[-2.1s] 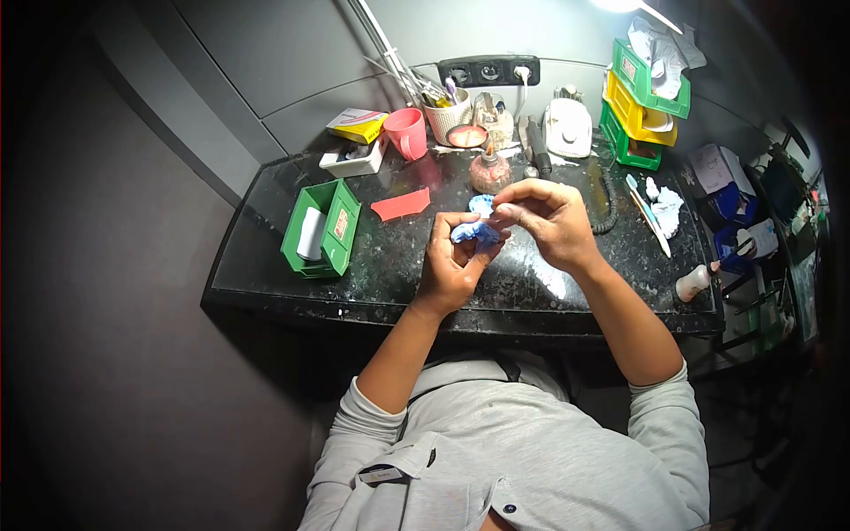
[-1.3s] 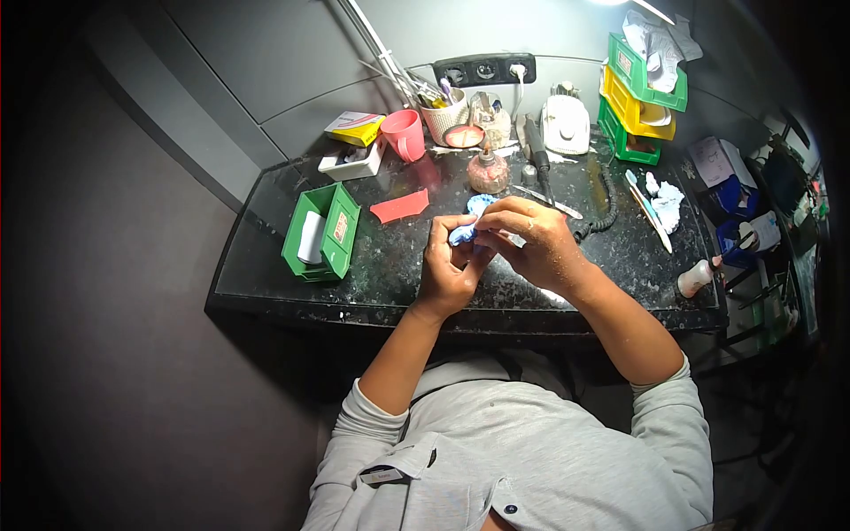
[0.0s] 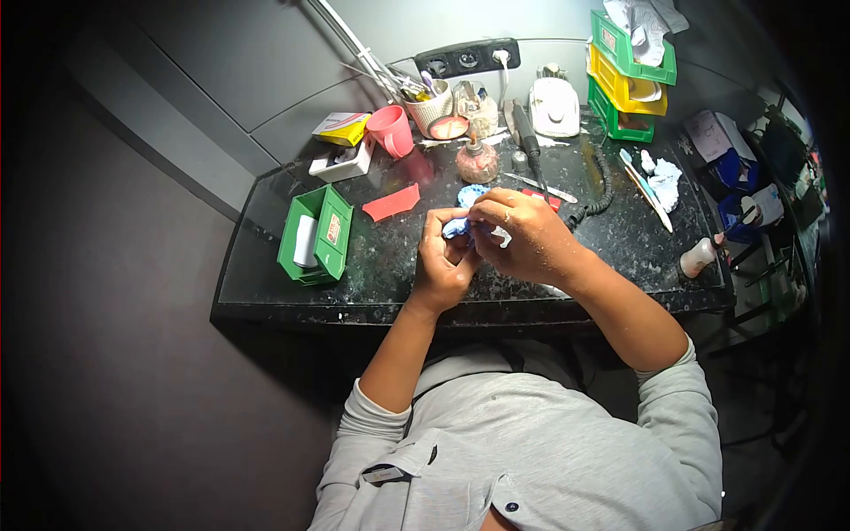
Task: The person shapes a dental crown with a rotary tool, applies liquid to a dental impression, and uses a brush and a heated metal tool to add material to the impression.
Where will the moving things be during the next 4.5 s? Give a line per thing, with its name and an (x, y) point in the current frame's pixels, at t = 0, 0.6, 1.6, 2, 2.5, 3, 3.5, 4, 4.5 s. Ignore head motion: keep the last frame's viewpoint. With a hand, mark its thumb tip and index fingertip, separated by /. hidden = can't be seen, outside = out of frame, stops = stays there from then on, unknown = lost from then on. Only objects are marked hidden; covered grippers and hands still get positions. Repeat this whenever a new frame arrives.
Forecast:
blue dental arch model: (457, 228) (458, 229) (463, 226) (463, 226) (465, 227) (465, 229) (466, 229) (441, 238) (425, 244)
left hand: (485, 243)/(468, 212) (487, 246)/(471, 213) (477, 239)/(463, 200) (464, 236)/(467, 199) (467, 232)/(465, 194) (467, 236)/(467, 197) (467, 235)/(468, 198) (427, 224)/(463, 200) (415, 229)/(451, 206)
right hand: (485, 230)/(477, 219) (486, 230)/(476, 218) (490, 211)/(498, 186) (506, 197)/(521, 200) (503, 212)/(510, 208) (501, 220)/(508, 218) (502, 223)/(508, 219) (484, 236)/(481, 221) (473, 250)/(465, 230)

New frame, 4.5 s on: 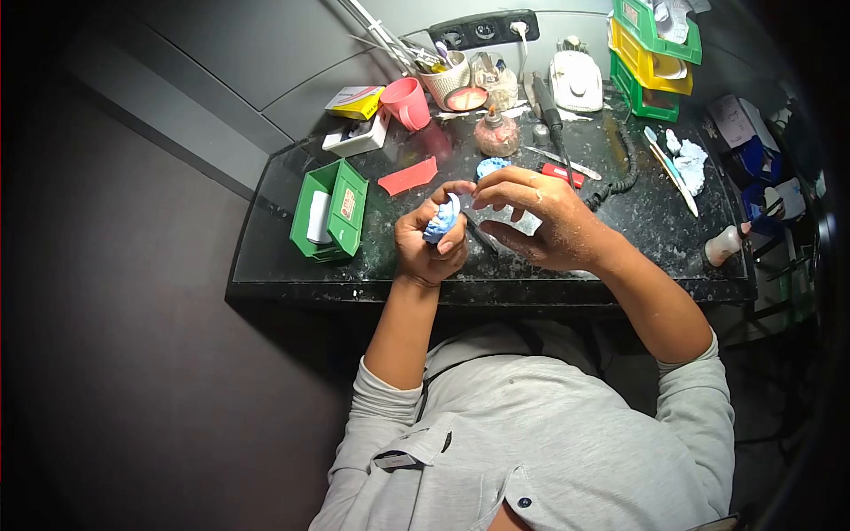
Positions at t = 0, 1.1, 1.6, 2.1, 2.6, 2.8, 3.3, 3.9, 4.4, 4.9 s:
blue dental arch model: (442, 219) (437, 243) (437, 242) (437, 215) (445, 204) (448, 203) (436, 196) (422, 144) (425, 160) (416, 156)
left hand: (431, 203)/(469, 179) (438, 229)/(472, 191) (430, 223)/(476, 193) (434, 192)/(474, 172) (439, 188)/(471, 170) (441, 189)/(470, 171) (424, 182)/(452, 166) (413, 143)/(435, 122) (418, 156)/(436, 137) (408, 151)/(420, 129)
right hand: (493, 226)/(484, 205) (493, 257)/(471, 235) (495, 255)/(469, 231) (497, 236)/(469, 197) (499, 231)/(480, 193) (500, 230)/(485, 196) (581, 141)/(580, 135) (540, 97)/(522, 79) (431, 52)/(434, 48) (426, 1)/(426, 1)

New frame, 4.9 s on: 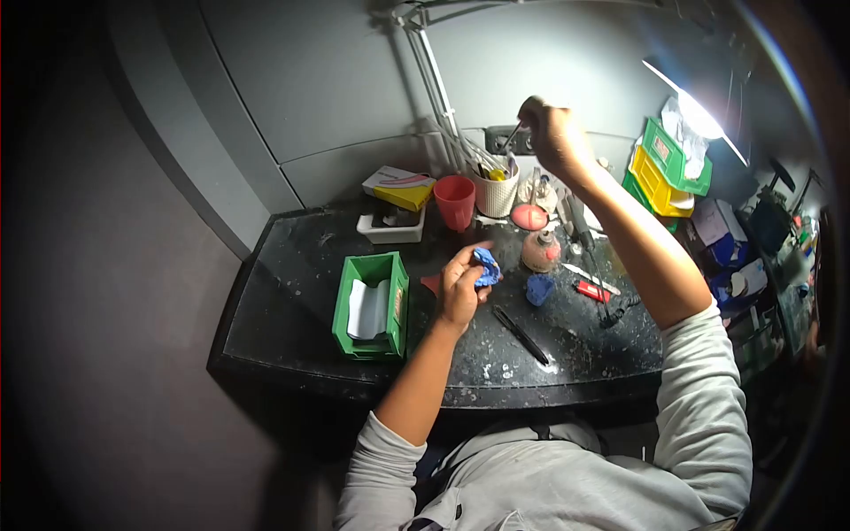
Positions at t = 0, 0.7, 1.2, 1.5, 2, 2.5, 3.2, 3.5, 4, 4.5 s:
blue dental arch model: (486, 268) (481, 267) (481, 267) (482, 267) (479, 268) (478, 270) (476, 278) (473, 289) (473, 295) (472, 298)
thin metal wax tool: (513, 135) (581, 221) (589, 237) (593, 232) (585, 227) stops
left hand: (481, 263)/(491, 241) (478, 261)/(486, 240) (479, 261)/(486, 242) (481, 262)/(488, 243) (478, 263)/(486, 241) (479, 265)/(484, 241) (473, 272)/(488, 246) (467, 280)/(495, 254) (466, 286)/(500, 265) (467, 287)/(501, 267)
right hand: (530, 117)/(527, 115) (612, 213)/(602, 214) (610, 223)/(600, 225) (610, 218)/(606, 215) (596, 222)/(595, 219) stops

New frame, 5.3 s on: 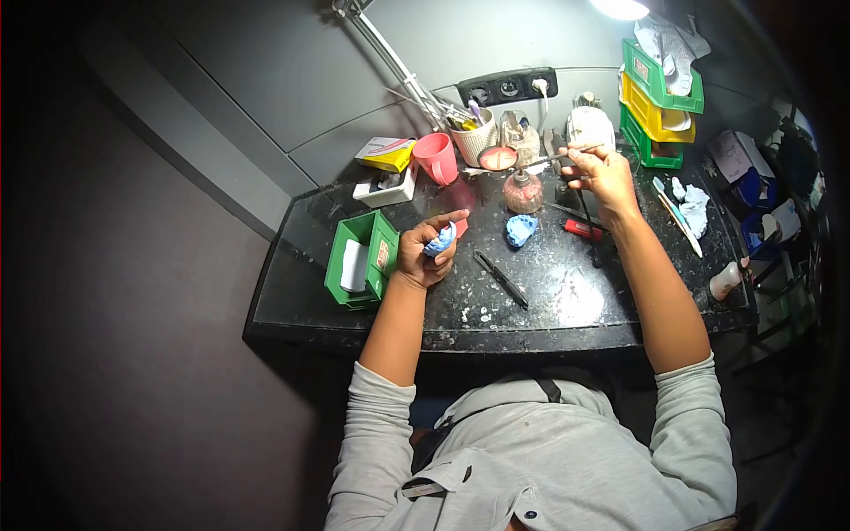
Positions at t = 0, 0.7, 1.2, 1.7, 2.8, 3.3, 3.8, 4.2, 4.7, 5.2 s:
thin metal wax tool: (555, 157) (554, 157) (553, 157) (554, 157) (539, 151) (542, 150) (556, 151) (557, 157) (488, 193) (484, 197)

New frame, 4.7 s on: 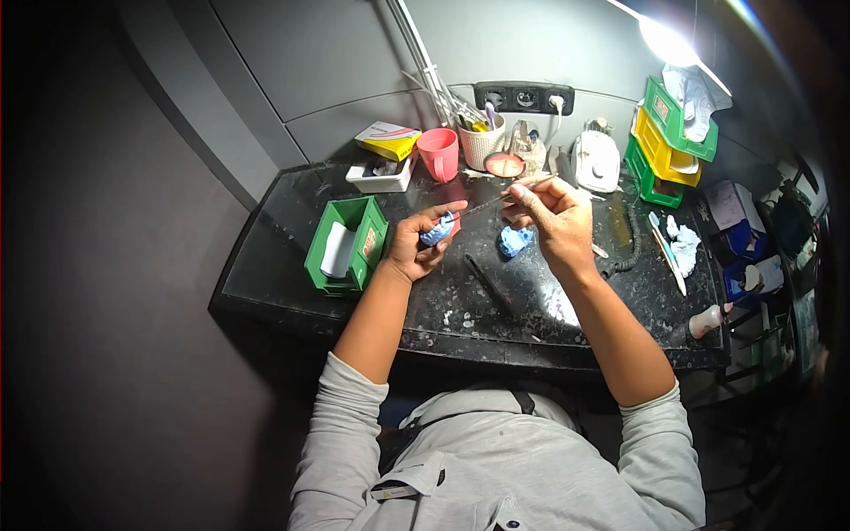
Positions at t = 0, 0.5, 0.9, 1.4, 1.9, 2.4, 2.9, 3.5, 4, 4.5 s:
thin metal wax tool: (498, 199) (493, 202) (492, 203) (493, 203) (496, 200) (554, 166) (554, 167) (568, 175) (563, 175) (512, 198)
left hand: (434, 220)/(462, 200) (435, 219)/(463, 200) (435, 220)/(464, 201) (434, 219)/(463, 200) (434, 220)/(463, 201) (434, 220)/(463, 201) (440, 217)/(462, 197) (433, 193)/(457, 193) (433, 191)/(458, 198) (436, 204)/(465, 203)
right hand: (518, 187)/(516, 186) (504, 192)/(504, 192) (504, 192)/(504, 193) (507, 192)/(505, 192) (514, 189)/(512, 189) (575, 156)/(573, 154) (569, 159)/(565, 158) (590, 166)/(585, 166) (584, 165)/(581, 166) (524, 186)/(521, 189)

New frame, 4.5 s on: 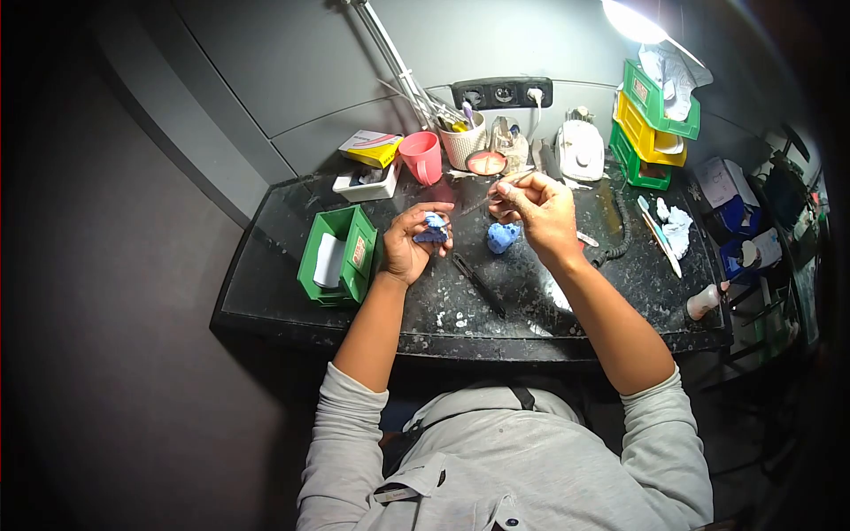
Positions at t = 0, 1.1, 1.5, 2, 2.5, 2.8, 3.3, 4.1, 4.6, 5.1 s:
blue dental arch model: (432, 230) (430, 220) (446, 214) (450, 214) (457, 216) (457, 217) (464, 233) (466, 237) (464, 237) (442, 236)
thin metal wax tool: (493, 195) (539, 159) (533, 160) (549, 167) (509, 182) (513, 178) (484, 209) (482, 217) (481, 219) (479, 236)
left hand: (418, 208)/(448, 204) (408, 199)/(434, 199) (432, 207)/(441, 189) (440, 214)/(446, 192) (455, 225)/(455, 197) (451, 222)/(454, 198) (442, 222)/(468, 213) (446, 225)/(471, 217) (444, 224)/(469, 217) (433, 214)/(461, 212)
right hand: (503, 182)/(501, 185) (554, 148)/(553, 147) (550, 149)/(546, 151) (569, 158)/(566, 160) (531, 170)/(526, 166) (532, 168)/(526, 163) (489, 224)/(487, 207) (484, 234)/(482, 217) (484, 231)/(482, 216) (477, 252)/(473, 225)

